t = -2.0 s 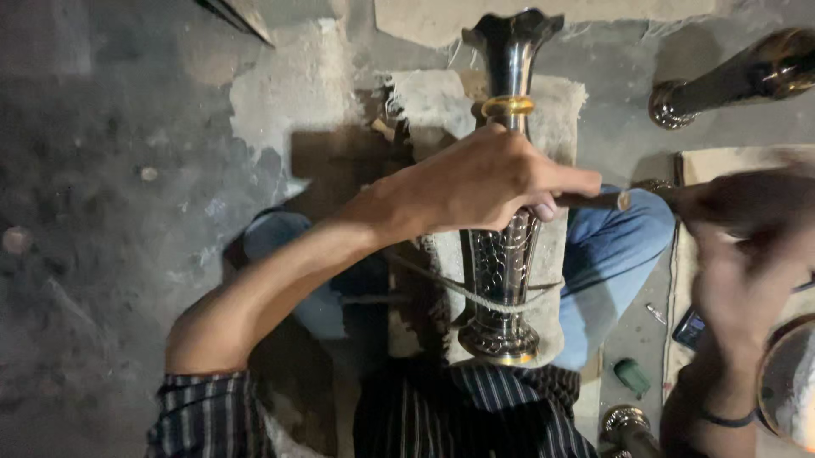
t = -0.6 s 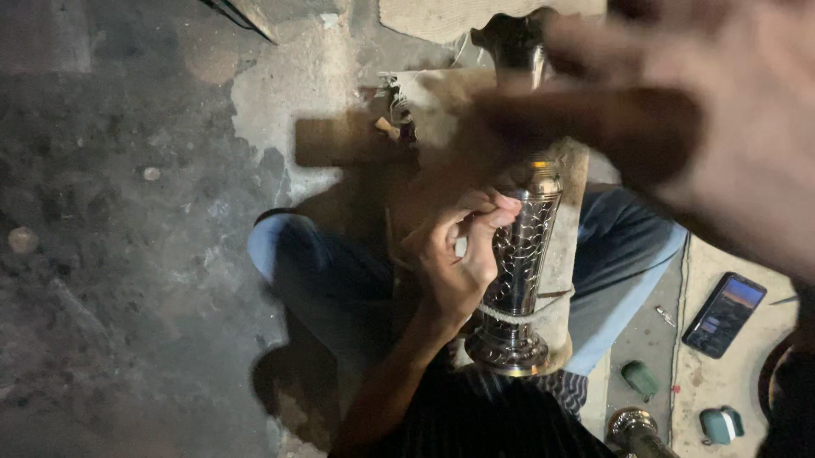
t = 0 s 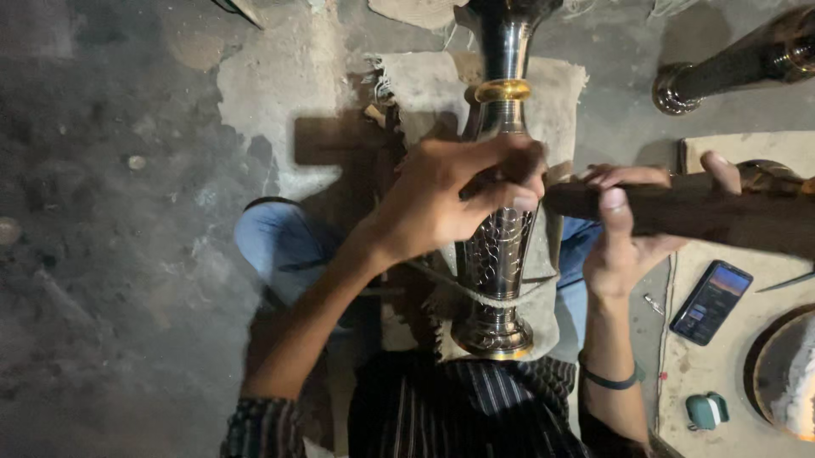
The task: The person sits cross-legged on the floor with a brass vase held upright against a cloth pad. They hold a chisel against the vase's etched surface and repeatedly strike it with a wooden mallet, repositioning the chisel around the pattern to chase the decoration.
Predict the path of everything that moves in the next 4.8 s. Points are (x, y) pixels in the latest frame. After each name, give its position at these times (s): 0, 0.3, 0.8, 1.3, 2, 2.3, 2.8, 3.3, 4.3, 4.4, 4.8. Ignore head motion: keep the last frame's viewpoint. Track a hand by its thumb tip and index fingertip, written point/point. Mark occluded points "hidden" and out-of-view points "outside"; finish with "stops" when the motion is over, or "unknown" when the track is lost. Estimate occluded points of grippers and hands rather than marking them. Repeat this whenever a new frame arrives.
thin metal chisel: (522, 172) (569, 175) (573, 184) (575, 196) (563, 192) (562, 192) (550, 195) (534, 193) (449, 204) (447, 205) (472, 194)
wooden stick mallet: (694, 211) (736, 160) (738, 172) (719, 189) (741, 179) (777, 170) (782, 159) (775, 127) (507, 114) (497, 124) (515, 145)
left hand: (531, 187)/(543, 163) (548, 184)/(587, 153) (531, 174)/(591, 156) (537, 183)/(591, 176) (536, 188)/(581, 174) (521, 185)/(574, 178) (516, 196)/(553, 174) (503, 206)/(530, 164) (473, 191)/(468, 185) (475, 195)/(463, 188) (470, 198)/(471, 194)
right hand: (608, 192)/(674, 165) (670, 173)/(733, 138) (724, 215)/(728, 171) (686, 217)/(716, 173) (715, 214)/(726, 170) (723, 217)/(733, 153) (729, 206)/(748, 145) (724, 185)/(730, 119) (578, 136)/(507, 83) (589, 125)/(494, 93) (595, 99)/(505, 54)

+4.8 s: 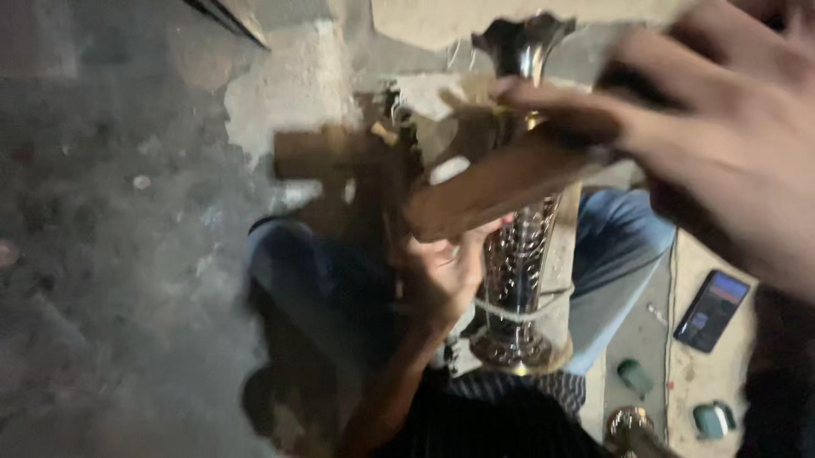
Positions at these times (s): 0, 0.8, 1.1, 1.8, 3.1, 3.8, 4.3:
thin metal chisel: (493, 211) (545, 188) (550, 192) (537, 195) (538, 200) (572, 215) (483, 171)
wooden stick mallet: (541, 165) (676, 141) (668, 127) (695, 124) (637, 145) (727, 196) (789, 255)
left hand: (488, 215)/(490, 211) (532, 196)/(558, 165) (525, 210)/(561, 165) (521, 200)/(539, 186) (519, 213)/(536, 181) (533, 218)/(576, 201) (504, 178)/(530, 171)
right hand: (616, 122)/(534, 81) (684, 183)/(718, 131) (697, 151)/(703, 122) (722, 161)/(688, 108) (686, 171)/(649, 85) (710, 228)/(706, 152) (688, 257)/(752, 230)

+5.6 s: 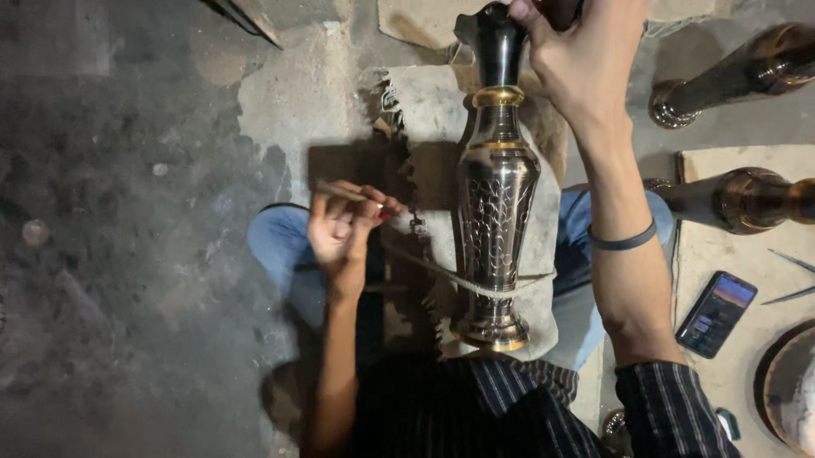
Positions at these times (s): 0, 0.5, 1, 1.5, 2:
thin metal chisel: (357, 197) (370, 221) (394, 229) (459, 170) (584, 153)
wooden stick mallet: hidden hidden (537, 17) (676, 231) (695, 204)
left hand: (373, 206)/(357, 193) (392, 229)/(378, 217) (413, 241)/(397, 225) (495, 189)/(501, 164) (555, 173)/(602, 144)

